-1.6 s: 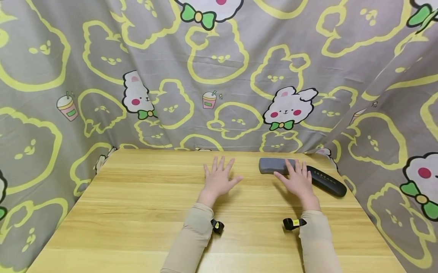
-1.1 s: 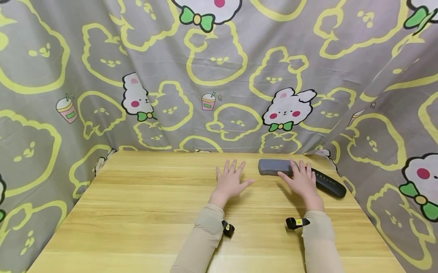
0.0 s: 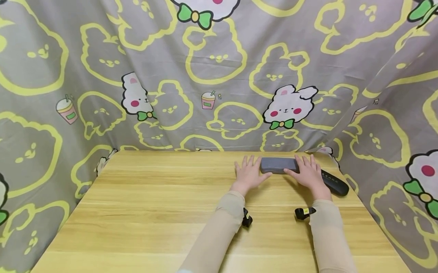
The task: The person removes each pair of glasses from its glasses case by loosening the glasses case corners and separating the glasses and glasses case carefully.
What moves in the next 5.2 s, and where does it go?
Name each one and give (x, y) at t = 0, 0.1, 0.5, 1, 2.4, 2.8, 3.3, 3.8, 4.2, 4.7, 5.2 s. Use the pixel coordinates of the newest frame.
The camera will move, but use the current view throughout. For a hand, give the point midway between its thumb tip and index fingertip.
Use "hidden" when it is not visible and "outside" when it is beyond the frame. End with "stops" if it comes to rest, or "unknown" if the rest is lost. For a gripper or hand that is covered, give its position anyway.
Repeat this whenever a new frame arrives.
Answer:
gray glasses case: (279, 165) (279, 165) (279, 166) (278, 165) (259, 172) (252, 173) (246, 173) (239, 175) (235, 175) (228, 176) (225, 178)
right hand: (292, 162) (292, 162) (290, 164) (288, 166) (270, 173) (263, 174) (257, 175) (250, 178) (246, 180) (237, 181) (234, 182)

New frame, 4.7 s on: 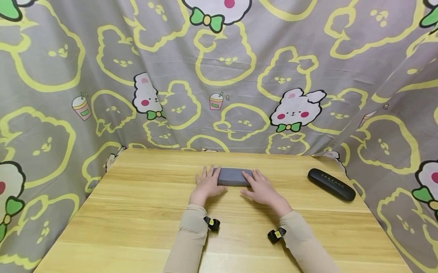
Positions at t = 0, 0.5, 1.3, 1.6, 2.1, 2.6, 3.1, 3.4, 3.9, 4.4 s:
left hand: (224, 178) (221, 178) (219, 180) (216, 177) (212, 178) (214, 181) unknown

